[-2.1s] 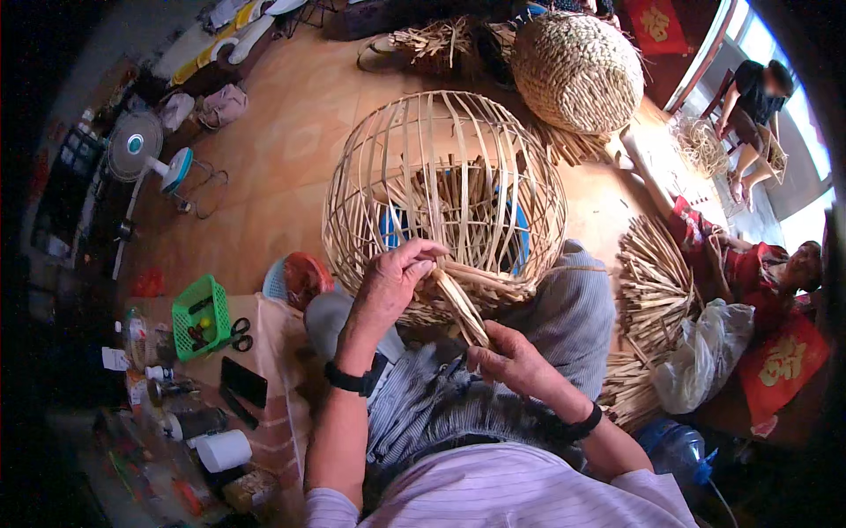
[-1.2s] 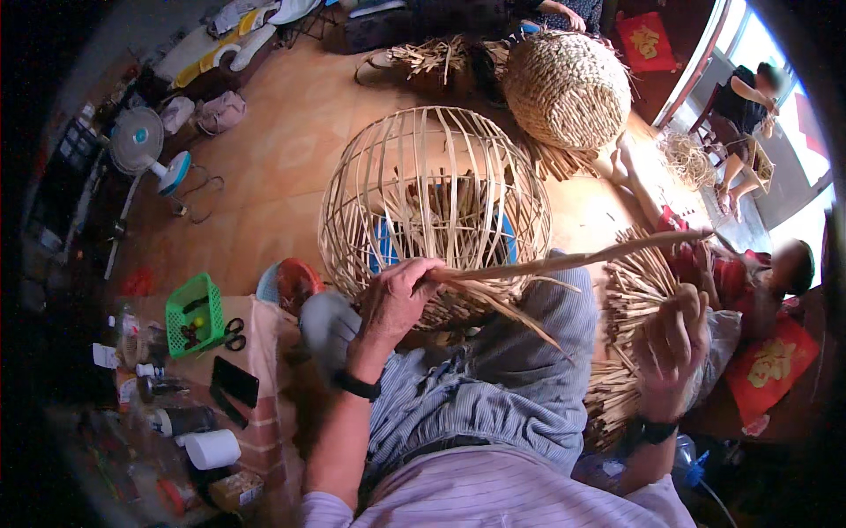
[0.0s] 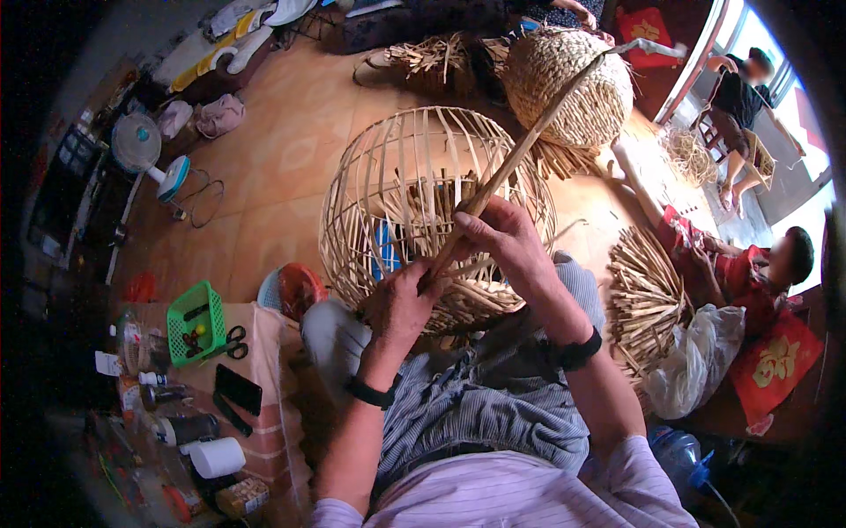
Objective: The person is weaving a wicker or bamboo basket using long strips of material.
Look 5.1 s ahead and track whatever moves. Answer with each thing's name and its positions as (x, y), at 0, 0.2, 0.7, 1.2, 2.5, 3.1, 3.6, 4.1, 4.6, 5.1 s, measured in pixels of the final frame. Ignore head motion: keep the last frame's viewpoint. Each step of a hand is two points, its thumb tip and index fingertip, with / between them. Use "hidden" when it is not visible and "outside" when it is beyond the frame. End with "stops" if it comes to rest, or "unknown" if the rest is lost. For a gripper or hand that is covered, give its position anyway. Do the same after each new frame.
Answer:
long thick reed strip: (529, 139) (516, 146) (398, 127) (530, 166) (395, 358) (372, 239) (431, 263) (475, 292) (514, 282) (540, 292)
short thin reed strips: (509, 248) (479, 269) (518, 239) (499, 162) (551, 299) (551, 299) (506, 309) (462, 317) (483, 335) (488, 331)
left hand: (443, 278)/(433, 266) (438, 275)/(430, 266) (425, 267)/(424, 258) (448, 296)/(437, 254) (429, 299)/(427, 279) (429, 302)/(434, 275) (426, 295)/(441, 273) (425, 298)/(436, 282) (424, 306)/(434, 279) (435, 285)/(455, 271)
right hand: (461, 215)/(459, 222) (482, 236)/(478, 248) (456, 291)/(469, 268) (466, 209)/(468, 211) (457, 268)/(453, 249) (441, 276)/(450, 248) (491, 266)/(511, 268) (478, 328)/(482, 322) (523, 292)/(520, 296) (596, 282)/(572, 296)

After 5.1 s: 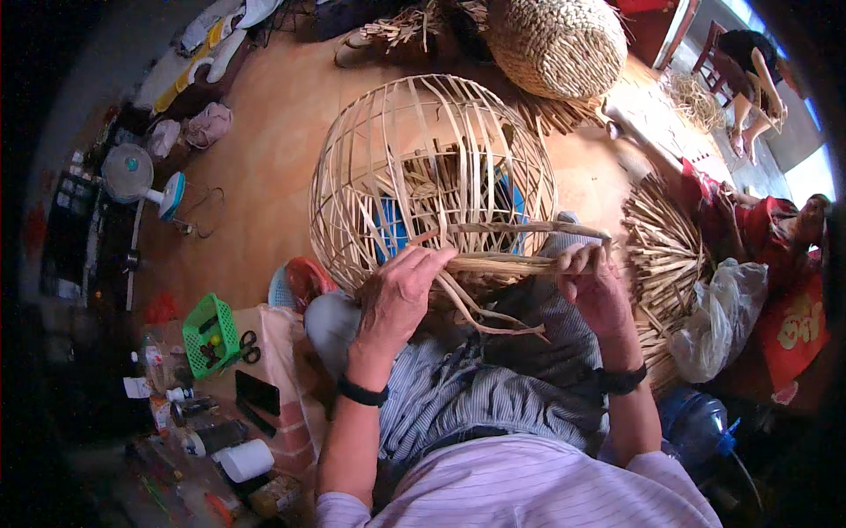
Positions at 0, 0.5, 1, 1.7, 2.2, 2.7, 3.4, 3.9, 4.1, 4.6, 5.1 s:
long thick reed strip: (542, 264) (531, 271) (550, 264) (564, 268) (573, 282) (600, 274) (593, 266) (573, 281) (575, 282) (580, 293) (599, 336)
short thin reed strips: (478, 319) (467, 322) (452, 305) (450, 273) (492, 229) (462, 203) (452, 185) (443, 231) (419, 228) (421, 216) (434, 222)
left hand: (429, 268)/(447, 251) (436, 262)/(450, 250) (437, 259)/(447, 247) (434, 268)/(447, 252) (436, 259)/(438, 244) (440, 251)/(440, 225) (439, 250)/(438, 253) (439, 250)/(441, 241) (443, 247)/(446, 240) (447, 250)/(450, 245) (446, 254)/(450, 245)
right hand: (603, 248)/(578, 265) (632, 253)/(616, 246) (473, 325)/(479, 306) (464, 267)/(454, 290) (459, 261)/(461, 251) (458, 197)/(466, 188) (460, 224)/(460, 219) (463, 252)/(469, 226) (471, 246)/(469, 222) (458, 248)/(465, 225) (479, 258)/(482, 257)

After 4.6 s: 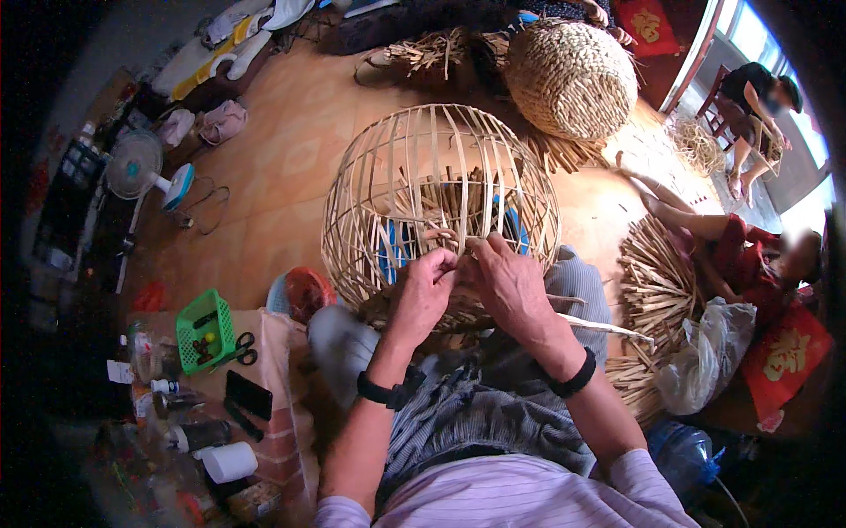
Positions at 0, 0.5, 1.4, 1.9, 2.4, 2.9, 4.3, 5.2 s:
open bamboo basket frame: (440, 215) (446, 213) (459, 217) (462, 214) (459, 217) (452, 216) stops
long thick reed strip: (579, 322) (595, 362) (503, 332) (508, 333) (501, 334) (500, 319) (562, 196) (432, 222)
short thin reed strips: (443, 238) (451, 244) (490, 264) (511, 281) (517, 288) (509, 285) (513, 333) (528, 362)
left hand: (457, 273)/(460, 269) (457, 277)/(461, 268) (451, 282)/(457, 270) (451, 279)/(452, 267) (453, 276)/(454, 268) (455, 275)/(459, 268) (459, 288)/(460, 261) (457, 304)/(454, 279)
right hand: (469, 272)/(477, 251) (488, 283)/(490, 282) (500, 272)/(493, 300) (537, 268)/(523, 279) (520, 301)/(506, 321) (529, 299)/(523, 306) (511, 228)/(504, 229) (463, 271)/(469, 260)

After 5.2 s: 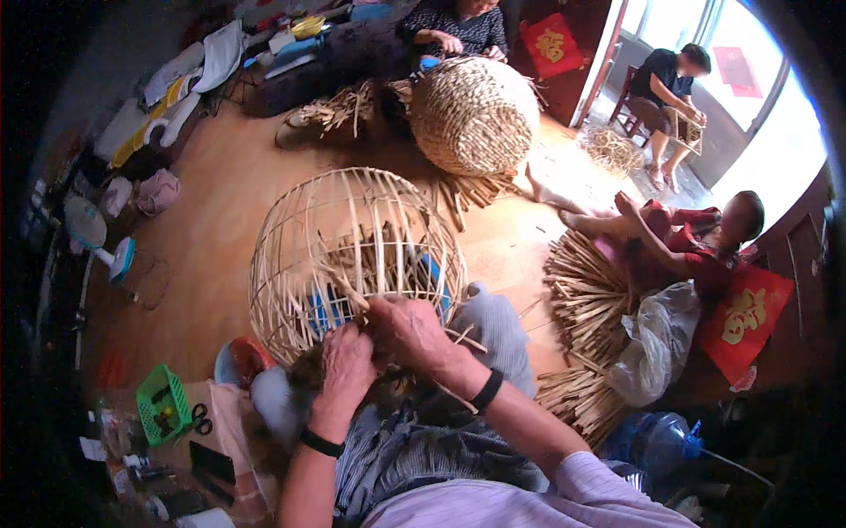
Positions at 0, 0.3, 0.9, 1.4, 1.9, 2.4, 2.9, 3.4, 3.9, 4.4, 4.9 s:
open bamboo basket frame: (358, 273) (359, 275) (354, 277) (354, 276) (357, 273) (342, 285) (354, 278) (357, 269) (360, 268) (361, 275) (351, 277)
long thick reed strip: (341, 284) (294, 300) (355, 305) (389, 317) (365, 300) (379, 308) (373, 311) (396, 318) (376, 308) (403, 323) (434, 325)
short thin reed strips: (456, 396) (444, 402) (429, 377) (432, 379) (432, 381) (442, 375) (438, 375) (388, 409) (374, 396) (389, 391) (377, 382)
left hand: (378, 355)/(371, 332) (369, 353)/(369, 335) (388, 358)/(380, 331) (385, 354)/(380, 328) (380, 344)/(380, 330) (394, 337)/(391, 322) (397, 337)/(391, 328) (355, 360)/(349, 354) (344, 353)/(338, 342) (353, 348)/(342, 332) (310, 335)/(322, 315)
right hand: (376, 324)/(380, 314) (378, 327)/(376, 304) (412, 325)/(422, 314) (437, 354)/(440, 344) (410, 335)/(414, 353) (439, 336)/(444, 356) (446, 319)/(441, 315) (410, 326)/(404, 326) (384, 319)/(386, 307) (425, 304)/(413, 299) (444, 330)/(437, 331)

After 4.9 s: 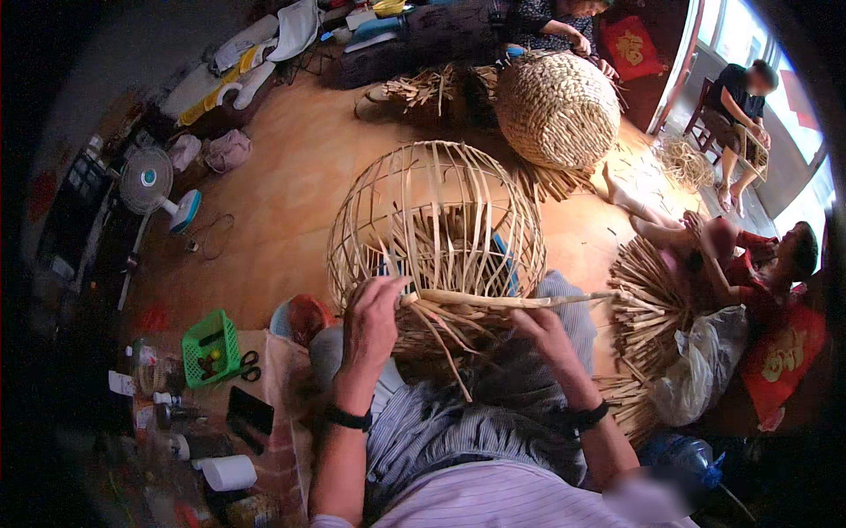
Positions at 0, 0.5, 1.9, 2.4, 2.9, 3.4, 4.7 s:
open bamboo basket frame: (436, 244) (430, 244) (439, 247) (439, 248) (434, 248) (431, 247) (392, 270)
long thick reed strip: (509, 302) (516, 307) (564, 314) (545, 316) (561, 302) (546, 304) hidden
short thin reed strips: (446, 350) (433, 330) (451, 278) (432, 246) (430, 257) (416, 269) hidden
left hand: (387, 296)/(402, 277) (414, 293)/(426, 286) (418, 297)/(410, 288) (408, 300)/(404, 279) (426, 330)/(419, 308) (432, 312)/(431, 292) (444, 314)/(440, 286)
right hand: (516, 309)/(508, 310) (426, 330)/(422, 344) (465, 286)/(451, 309) (419, 255)/(421, 258) (424, 264)/(426, 257) (437, 283)/(436, 273) (508, 283)/(508, 274)

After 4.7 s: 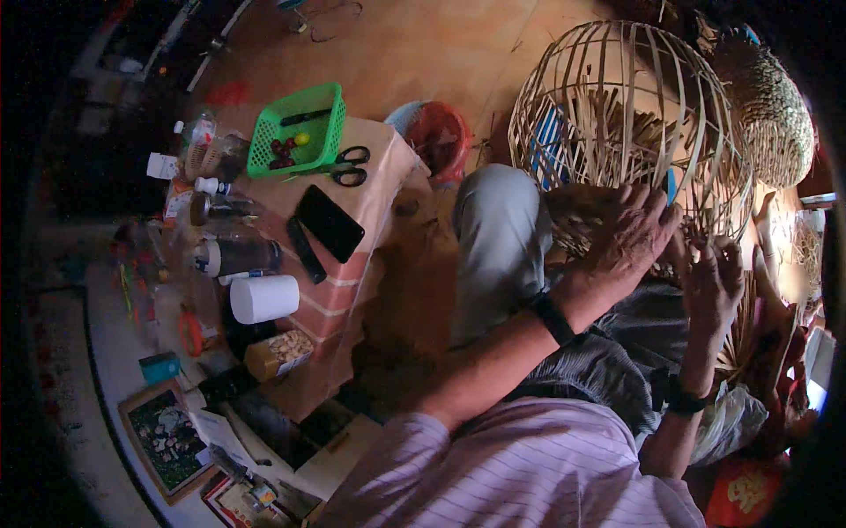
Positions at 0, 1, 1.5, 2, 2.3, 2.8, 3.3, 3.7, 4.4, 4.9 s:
open bamboo basket frame: (629, 148) (666, 140) (701, 171) (695, 180) (687, 166) (685, 162) (674, 157) (678, 159) (676, 160) (684, 163)
long thick reed strip: hidden (662, 292) (665, 285) (653, 305) (686, 363) (768, 194) (688, 81) (627, 163) (681, 238) (701, 266)
short thin reed strips: hidden hidden (677, 244) (676, 271) hidden hidden hidden hidden (651, 276) (657, 274)
left hand: (658, 238)/(673, 206) (637, 240)/(665, 210) (657, 210)/(667, 205) (649, 205)/(655, 200) (638, 217)/(664, 208) (656, 222)/(665, 196) (639, 249)/(660, 201) (647, 235)/(651, 217) (640, 237)/(660, 214) (645, 244)/(663, 214)
right hand: (709, 249)/(712, 239) (671, 266)/(673, 264) (698, 245)/(684, 253) (655, 329)/(646, 320) (704, 426)/(677, 421) (723, 209)/(720, 200) (695, 188)/(707, 188) (655, 198)/(668, 186) (683, 311)/(688, 302) (718, 288)/(707, 290)

